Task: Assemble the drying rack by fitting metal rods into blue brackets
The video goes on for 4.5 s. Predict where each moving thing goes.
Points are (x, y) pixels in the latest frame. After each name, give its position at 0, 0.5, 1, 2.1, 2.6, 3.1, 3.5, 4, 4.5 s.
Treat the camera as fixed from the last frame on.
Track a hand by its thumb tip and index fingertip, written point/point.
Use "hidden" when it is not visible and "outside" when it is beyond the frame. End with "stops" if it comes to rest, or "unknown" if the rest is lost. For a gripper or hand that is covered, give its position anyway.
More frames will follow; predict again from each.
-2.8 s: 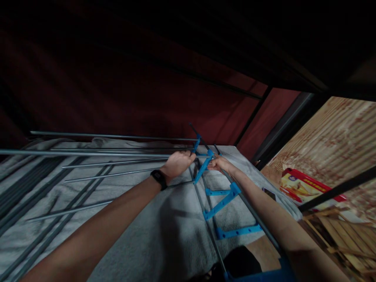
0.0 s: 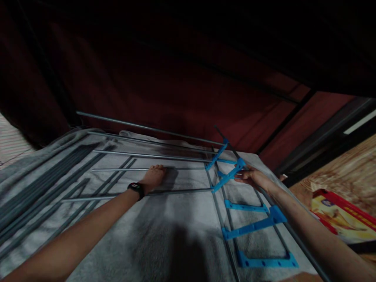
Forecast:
metal rod: (150, 169) (149, 169) (143, 175) (143, 169) (142, 169) (143, 166) (138, 158) (143, 159) hidden
left hand: (161, 174)/(165, 172) (176, 169)/(178, 169) (174, 170)/(178, 167) (174, 172)/(183, 166) (174, 172)/(182, 166) (175, 170)/(183, 165) (180, 167)/(186, 163) (181, 168)/(185, 165) unknown
right hand: (243, 179)/(237, 168) (241, 178)/(235, 166) (237, 167)/(236, 168) (236, 162)/(238, 163) (237, 163)/(240, 164) (236, 163)/(240, 164) (234, 162)/(237, 162) stops

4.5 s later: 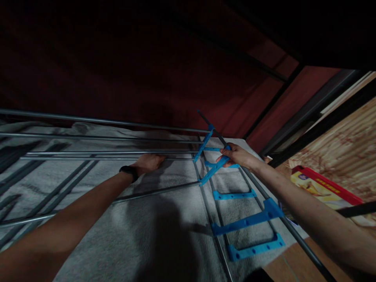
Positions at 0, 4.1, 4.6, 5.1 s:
rack frame with blue brackets: (229, 188) (222, 189) (230, 192) (242, 216)
right hand: (217, 152)/(222, 152) (217, 154)/(221, 152) (222, 155)/(226, 154) (242, 186)/(240, 183)

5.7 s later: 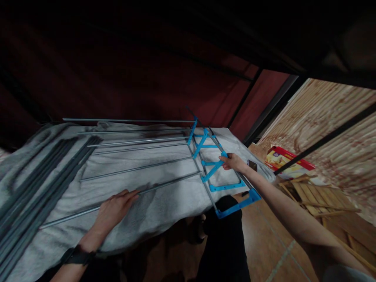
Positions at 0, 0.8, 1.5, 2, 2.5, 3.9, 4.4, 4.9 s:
metal rod: (129, 196) (127, 197) (127, 198) (140, 196) (146, 196) (132, 201) (132, 201) (125, 198)
left hand: (134, 197)/(138, 192) (136, 198)/(139, 195) (136, 199)/(140, 196) (137, 201)/(141, 198) (136, 202)/(141, 200) (159, 195)/(164, 190) (160, 196)/(164, 190) (160, 192)/(165, 189)

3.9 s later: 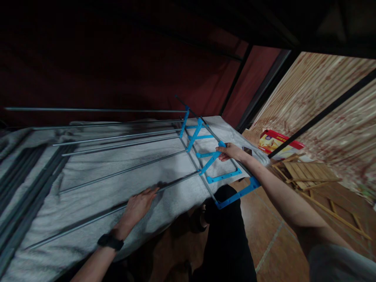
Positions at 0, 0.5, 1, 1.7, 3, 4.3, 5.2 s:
metal rod: (123, 206) (123, 206) (114, 205) (114, 208) (115, 208) (120, 207) (120, 207)
left hand: (154, 196)/(159, 189) (154, 196)/(159, 189) (154, 193)/(159, 188) (157, 192)/(161, 190) (161, 193)/(164, 184) (126, 187)/(131, 183) (153, 164)/(161, 158)
right hand: (213, 149)/(218, 153) (213, 150)/(217, 154) (211, 152)/(216, 155) (212, 151)/(217, 154) (214, 152)/(218, 155) (208, 152)/(212, 156) (190, 129)/(190, 122)

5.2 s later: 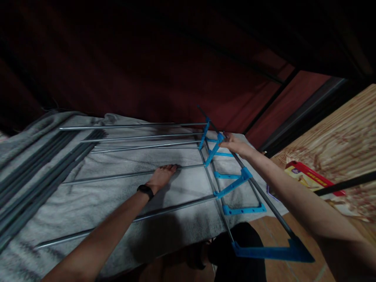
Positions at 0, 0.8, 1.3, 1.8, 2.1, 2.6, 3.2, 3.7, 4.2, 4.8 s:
metal rod: (135, 175) (131, 173) (133, 175) (131, 175) (130, 175) (135, 183) stops
bunch of gray metal rods: (38, 176) (38, 176) (38, 176) (38, 176) (38, 176) (38, 176) outside outside outside outside
left hand: (169, 173)/(178, 168) (178, 170)/(177, 171) (179, 170)/(177, 173) (175, 173)/(178, 168) (155, 174)/(164, 167) (128, 186)/(133, 171) (18, 217)/(24, 201) (50, 205)/(40, 192) (23, 204)/(19, 199) (16, 204)/(3, 205)
right hand: (219, 146)/(219, 138) (220, 147)/(218, 146) unknown

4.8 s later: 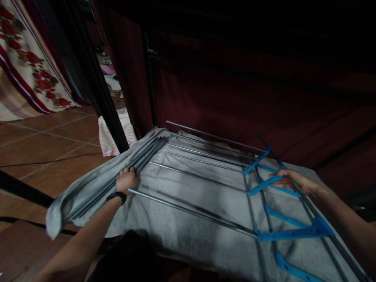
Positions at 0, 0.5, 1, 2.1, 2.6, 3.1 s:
rack frame with blue brackets: (285, 215) (282, 223) (283, 226) hidden hidden (296, 238)
metal rod: hidden hidden (122, 194) (97, 218) (89, 220) (127, 217)
left hand: (139, 174)/(134, 172) (135, 176)/(133, 170) (151, 185)/(150, 176) (86, 245)/(89, 230) (78, 235)/(83, 230) (100, 250)/(105, 240)
right hand: (277, 177)/(271, 175) (265, 173)/(265, 174) (273, 180)/(274, 177) unknown

